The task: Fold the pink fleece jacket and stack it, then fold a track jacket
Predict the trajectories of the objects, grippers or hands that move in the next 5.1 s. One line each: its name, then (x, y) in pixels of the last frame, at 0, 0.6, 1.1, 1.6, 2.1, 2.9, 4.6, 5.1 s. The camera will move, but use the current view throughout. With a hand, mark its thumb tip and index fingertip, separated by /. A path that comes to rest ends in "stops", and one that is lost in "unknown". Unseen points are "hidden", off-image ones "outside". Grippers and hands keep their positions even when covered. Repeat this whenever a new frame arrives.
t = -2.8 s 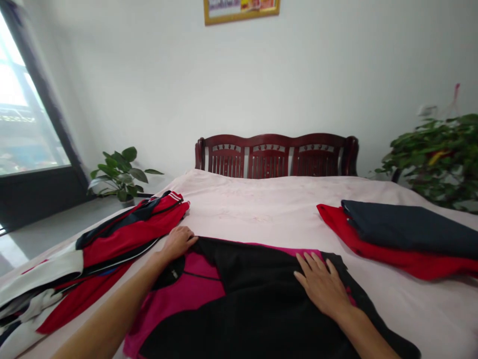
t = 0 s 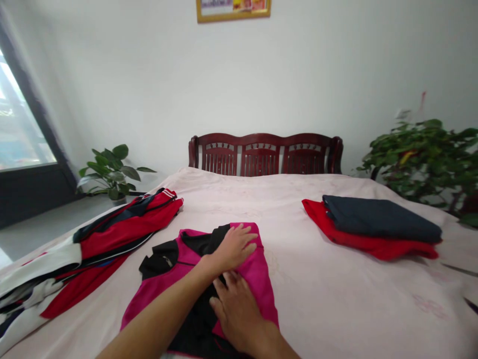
pink and black fleece jacket: (205, 289) (208, 284) (209, 288) (224, 287) (223, 277) (224, 271) (235, 273) (322, 213)
left hand: (254, 244)/(258, 236) (242, 225)/(240, 229) (236, 270)/(234, 248) (253, 253)/(251, 239) unknown
right hand: (212, 298)/(212, 275) (201, 323)/(207, 282) (267, 268)/(265, 255) unknown

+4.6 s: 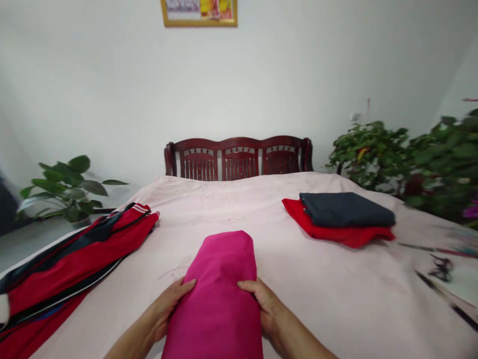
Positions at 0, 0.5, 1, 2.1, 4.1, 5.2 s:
pink and black fleece jacket: (218, 294) (303, 214) hidden (351, 206) stops
red, white and navy track jacket: (67, 267) (67, 267) (67, 267) (67, 267) (180, 255) (189, 251)
left hand: (202, 279)/(207, 277) (230, 258)/(223, 250) (233, 264)/(225, 255) (240, 284)/(241, 268) (203, 291)/(209, 268) (179, 300)/(182, 279)
right hand: (238, 286)/(230, 275) (318, 208)/(318, 200) unknown

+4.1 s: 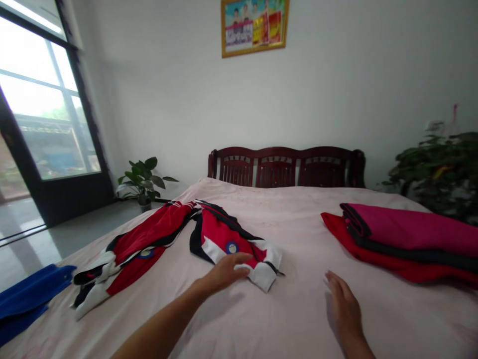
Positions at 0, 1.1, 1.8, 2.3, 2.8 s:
red, white and navy track jacket: (228, 239) (231, 240) (231, 240) (221, 243) (259, 262)
left hand: (246, 269)/(250, 254) (222, 276)/(225, 261) (216, 272)/(211, 258) (235, 246)/(227, 238) (267, 316)/(285, 318)

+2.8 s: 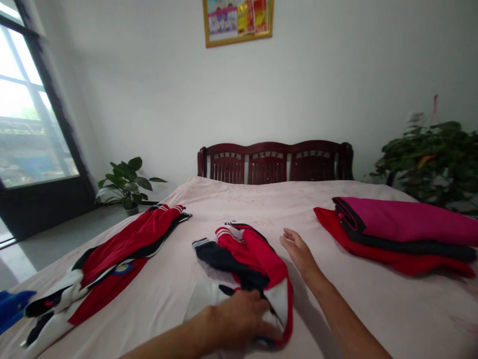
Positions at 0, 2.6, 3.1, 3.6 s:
red, white and navy track jacket: (250, 267) (249, 255) (245, 249) (245, 249)
left hand: (260, 331)/(280, 332) (198, 248)/(195, 236) (196, 245)/(181, 241) (189, 263)/(188, 243)
right hand: (281, 235)/(282, 228) (303, 240)/(297, 238) (303, 238)/(308, 231) (290, 233)/(294, 236)

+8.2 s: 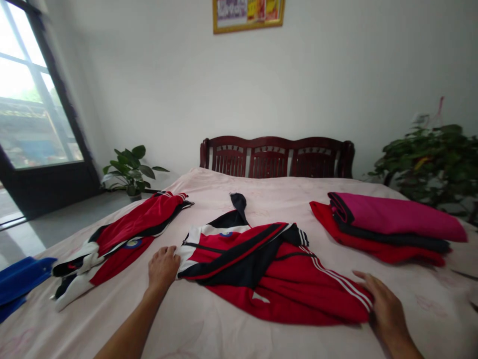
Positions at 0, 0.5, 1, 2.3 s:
red, white and navy track jacket: (258, 264) (256, 268) hidden (252, 249)
right hand: (362, 274)/(353, 274) (364, 288)/(360, 291) unknown

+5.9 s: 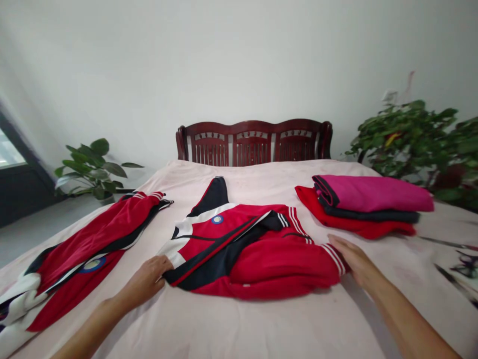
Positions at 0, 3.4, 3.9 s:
red, white and navy track jacket: (243, 249) (247, 260) (249, 261)
left hand: (162, 279)/(172, 275) (200, 234)/(202, 229) (190, 216)/(187, 216)

